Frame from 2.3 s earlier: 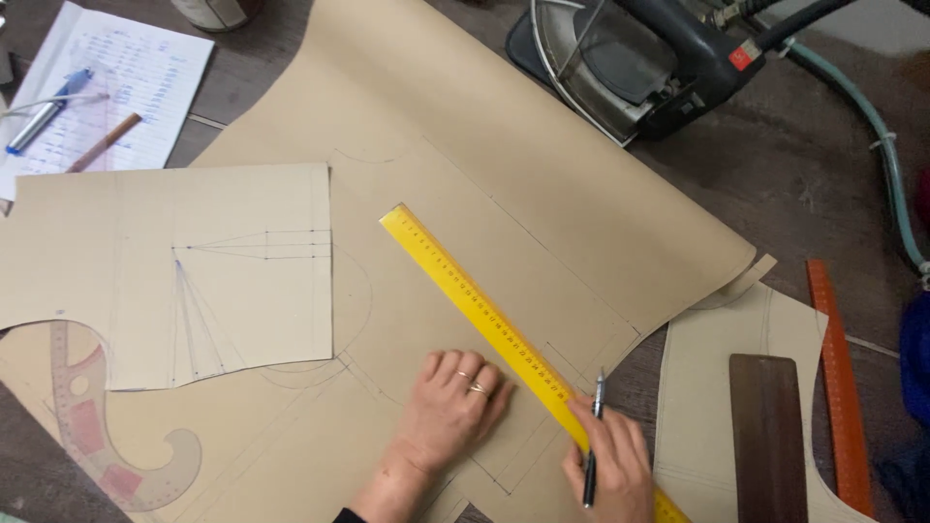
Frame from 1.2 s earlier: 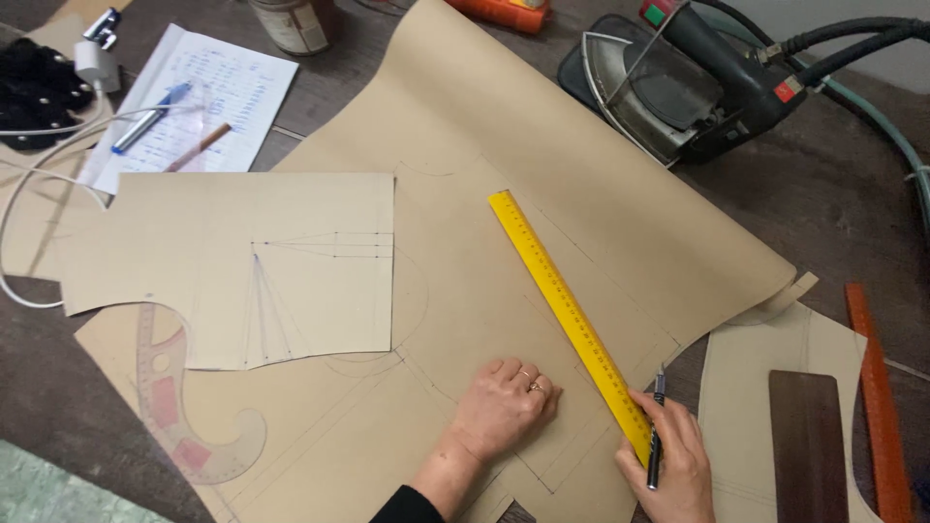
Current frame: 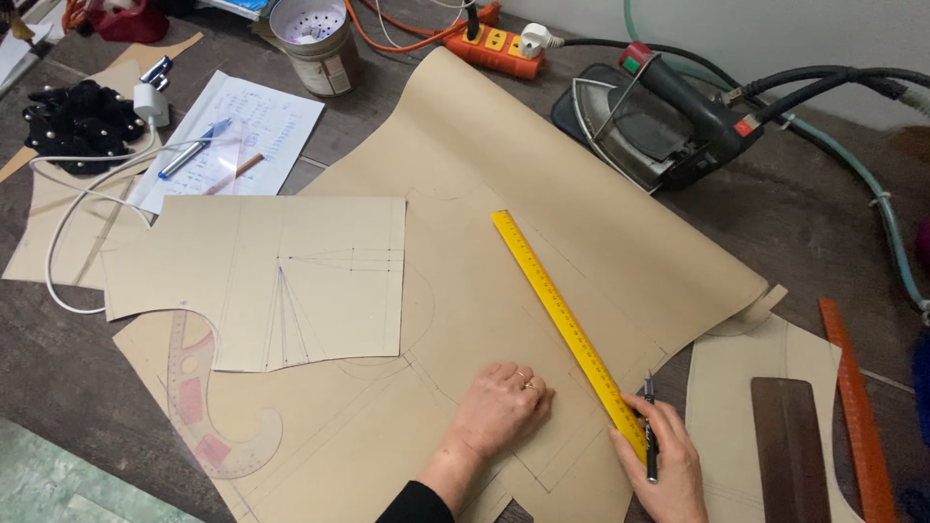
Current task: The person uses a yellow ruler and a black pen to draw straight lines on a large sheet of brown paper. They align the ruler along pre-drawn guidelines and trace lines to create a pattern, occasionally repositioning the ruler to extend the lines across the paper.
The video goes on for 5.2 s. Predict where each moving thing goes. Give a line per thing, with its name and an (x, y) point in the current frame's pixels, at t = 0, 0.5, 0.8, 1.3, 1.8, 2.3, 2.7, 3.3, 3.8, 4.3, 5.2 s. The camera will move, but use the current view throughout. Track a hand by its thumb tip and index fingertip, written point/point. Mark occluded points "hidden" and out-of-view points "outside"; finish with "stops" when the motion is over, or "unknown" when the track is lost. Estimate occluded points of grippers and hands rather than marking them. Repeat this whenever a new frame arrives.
yellow ruler: (575, 343) (581, 335) (534, 359) (474, 475) (478, 476) (472, 464) (386, 410) (395, 381) (395, 372) stops
black pen: (650, 429) (653, 425) (626, 437) (533, 464) (542, 468) (558, 459) (591, 331) (556, 264) (558, 263) (551, 264) (549, 264)
left hand: (552, 387)/(529, 399) (468, 444)/(460, 440) (410, 447)/(409, 427) (454, 482)/(457, 443) (484, 484)/(479, 452) (477, 475)/(470, 442) (391, 426)/(369, 394) (423, 381)/(404, 350) (412, 374)/(404, 356) (403, 378)/(403, 356) (405, 378)/(402, 354)
right hand: (616, 430)/(625, 399) (618, 427)/(626, 396) (593, 448)/(597, 409) (524, 486)/(509, 468) (529, 499)/(517, 471) (541, 481)/(530, 456) (573, 336)/(566, 310) (532, 273)/(535, 246) (529, 275)/(537, 246) (525, 276)/(529, 250) (525, 276)/(527, 250)

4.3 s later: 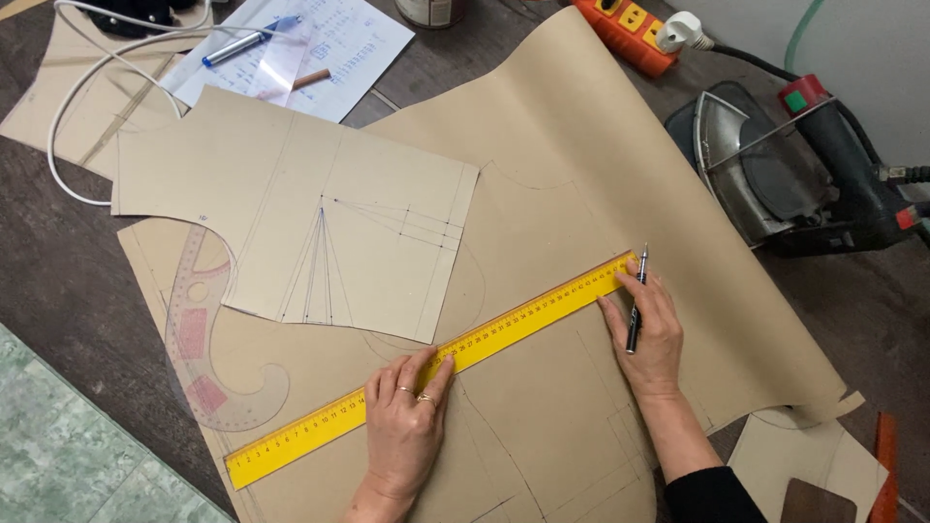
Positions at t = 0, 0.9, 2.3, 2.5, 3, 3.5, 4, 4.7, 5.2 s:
black pen: (638, 299) (635, 298) (635, 299) (634, 299) (634, 297) (635, 296) (642, 311) (488, 305) (606, 246)
left hand: (442, 378)/(449, 356) (442, 378)/(447, 353) (438, 375)/(446, 354) (440, 375)/(446, 353) (453, 391)/(455, 354) (555, 386)/(533, 322) (572, 390)/(561, 307) (525, 354)/(505, 352) (564, 380)/(556, 302)
right hand: (601, 301)/(618, 276) (600, 301)/(615, 275) (599, 301)/(614, 277) (599, 300)/(614, 278) (600, 300)/(616, 276) (600, 298)/(616, 276) (617, 288)/(602, 274) (472, 321)/(468, 316) (580, 258)/(576, 262)

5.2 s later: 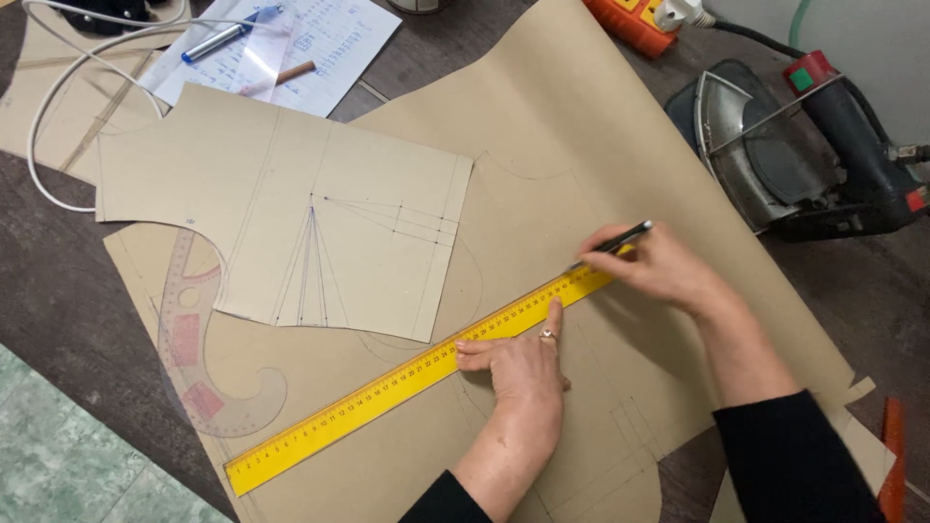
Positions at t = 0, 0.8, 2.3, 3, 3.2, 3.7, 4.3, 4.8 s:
yellow ruler: (434, 366) (438, 362) (373, 414) (358, 432) (354, 428) stops
black pen: (610, 244) (659, 216) (808, 401) (775, 444) (796, 397) (750, 375) (752, 387) (793, 330)
large sheet of brown paper: (501, 285) (501, 285) (512, 338) (512, 369) (503, 355) (493, 344) (493, 342) (496, 333)
left hand: (569, 382)/(558, 302) (563, 377)/(558, 301) (443, 460)/(478, 408) (492, 480)/(486, 420) (497, 472)/(498, 410) (626, 454)/(634, 383) (626, 457)/(642, 377) (628, 480)/(642, 412)
right hand: (583, 258)/(578, 261) (630, 224)/(634, 236) (759, 392)/(780, 358) (761, 421)/(757, 384) (777, 381)/(753, 370) (723, 369)/(716, 364) (692, 413)/(712, 340) (713, 364)/(771, 306)

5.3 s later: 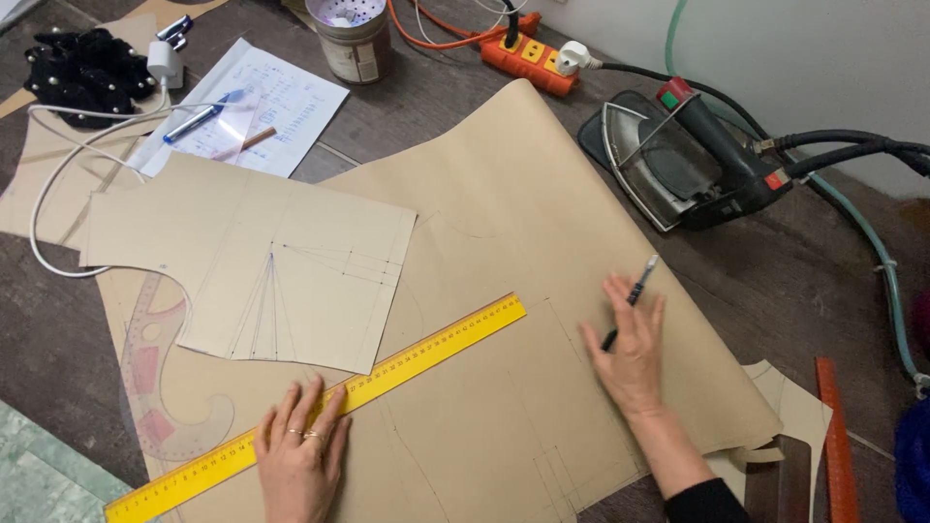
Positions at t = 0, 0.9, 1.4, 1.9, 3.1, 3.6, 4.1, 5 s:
yellow ruler: (320, 411) (362, 406) stops
black pen: (629, 302) (568, 326) stops
left hand: (353, 420)/(343, 388) (354, 420)/(357, 402) (348, 418)/(357, 400) (349, 418)/(358, 398) (348, 417)/(362, 395) (345, 416)/(362, 395) (352, 416)/(362, 394) (378, 423)/(372, 396)
right hand: (584, 327)/(604, 283) (532, 339)/(543, 314) stops

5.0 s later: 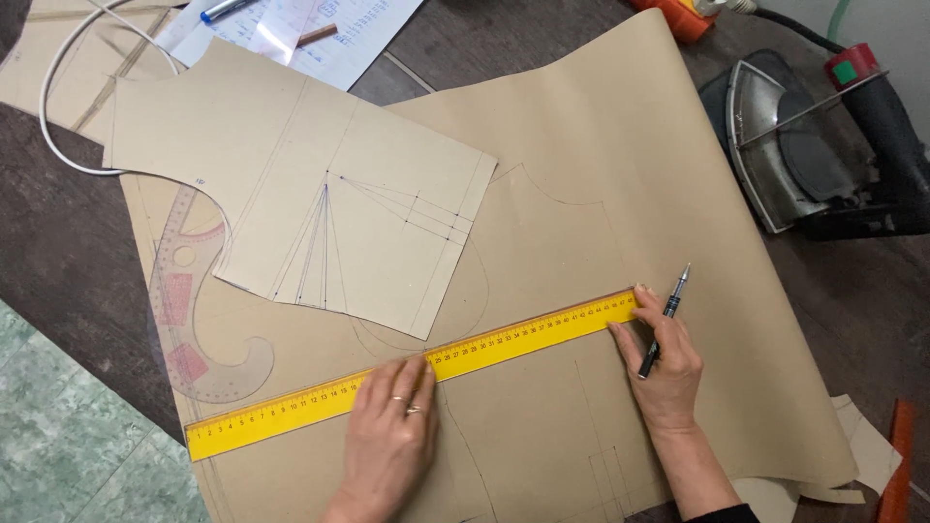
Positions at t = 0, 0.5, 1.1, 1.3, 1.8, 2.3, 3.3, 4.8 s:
yellow ruler: (414, 372) (419, 371) (425, 364) (429, 363) (427, 361) (421, 365) (477, 379) (648, 343)
black pen: (664, 321) (669, 322) (683, 318) (600, 302) (559, 304) (690, 265) (716, 423) (721, 507)
left hand: (432, 397)/(430, 368) (563, 401)/(551, 336) (587, 408)/(588, 318) (579, 394)/(539, 336) (571, 388)/(507, 340) (584, 404)/(587, 316) (482, 376)/(472, 364) (649, 299)/(637, 231)
right hand: (613, 326)/(632, 313) (618, 325)/(638, 316) (658, 309)/(634, 306) (580, 301)/(562, 298) (539, 310)/(533, 312) (665, 269)/(662, 271) (680, 439)/(693, 398) (680, 505)/(696, 496)

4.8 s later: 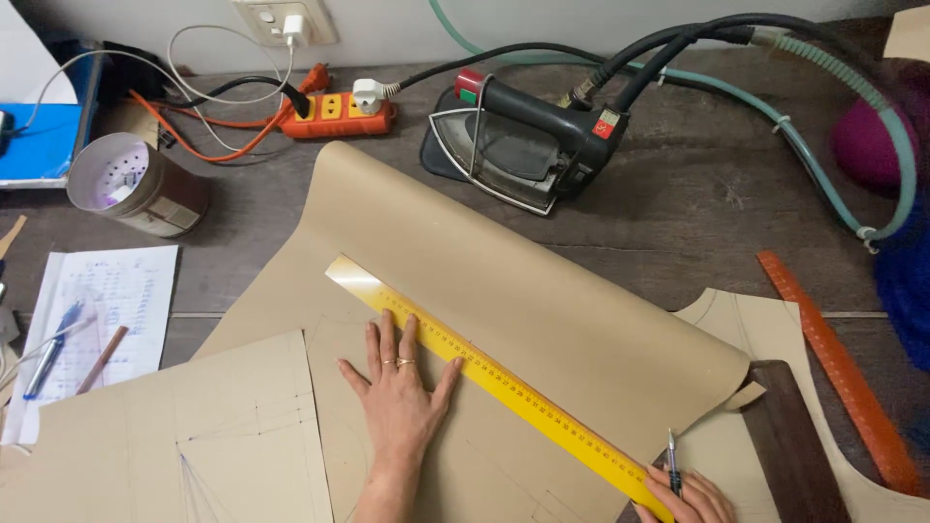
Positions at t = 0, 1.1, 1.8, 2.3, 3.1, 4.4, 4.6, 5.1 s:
yellow ruler: (501, 385) (485, 371) (477, 359) (477, 358) (479, 361) (491, 382) stops
black pen: (674, 472) (672, 496) (675, 494) stops

